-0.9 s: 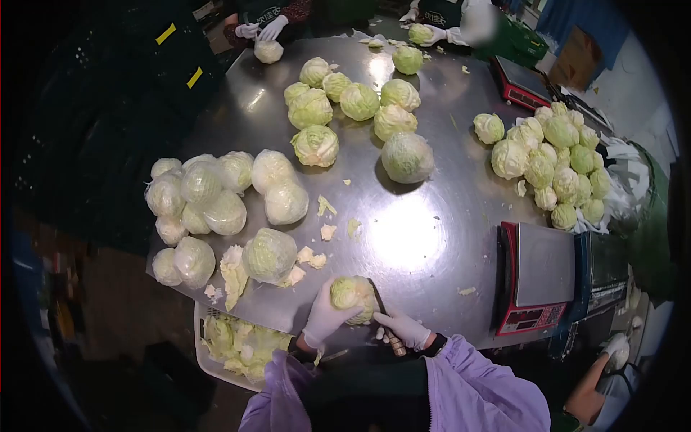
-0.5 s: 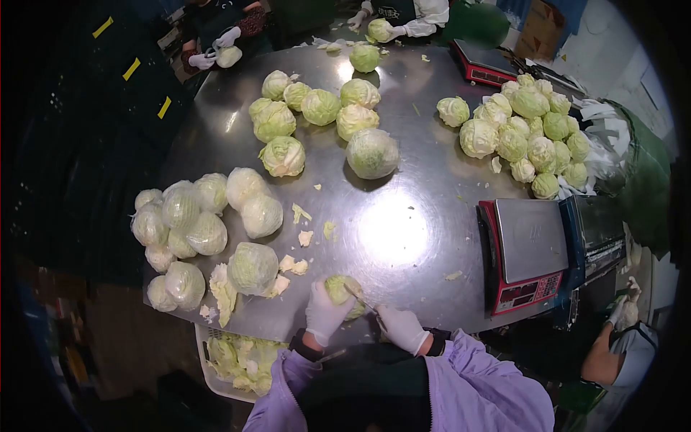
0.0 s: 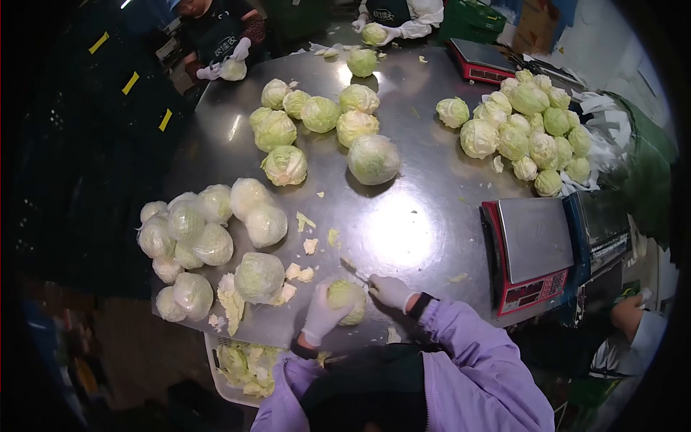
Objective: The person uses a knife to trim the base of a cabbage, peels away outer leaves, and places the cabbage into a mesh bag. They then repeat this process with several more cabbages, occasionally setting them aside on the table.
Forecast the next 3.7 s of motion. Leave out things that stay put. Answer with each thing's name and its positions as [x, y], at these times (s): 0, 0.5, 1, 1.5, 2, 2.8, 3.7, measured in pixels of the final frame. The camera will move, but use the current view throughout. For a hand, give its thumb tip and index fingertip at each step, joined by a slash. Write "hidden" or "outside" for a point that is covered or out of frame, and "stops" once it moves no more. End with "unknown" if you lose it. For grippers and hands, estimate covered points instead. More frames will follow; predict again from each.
green cabbage: [347, 302] [329, 311] [330, 317] [334, 312] [334, 311] [336, 308] [335, 305]
knife: [364, 279] [342, 298] [335, 299] [344, 292] [343, 282] [369, 283] [369, 285]
green cabbage leaf: hidden hidden hidden hidden hidden [367, 298] [391, 281]
left hand: [348, 304]/[331, 283] [331, 308]/[312, 296] [333, 318]/[320, 299] [335, 314]/[318, 295] [333, 315]/[317, 294] [326, 317]/[320, 296] [286, 311]/[324, 282]
right hand: [370, 289]/[372, 285] [343, 301]/[341, 288] [344, 307]/[341, 295] [346, 296]/[346, 292] [343, 286]/[344, 283] [361, 309]/[362, 291] [359, 292]/[349, 280]

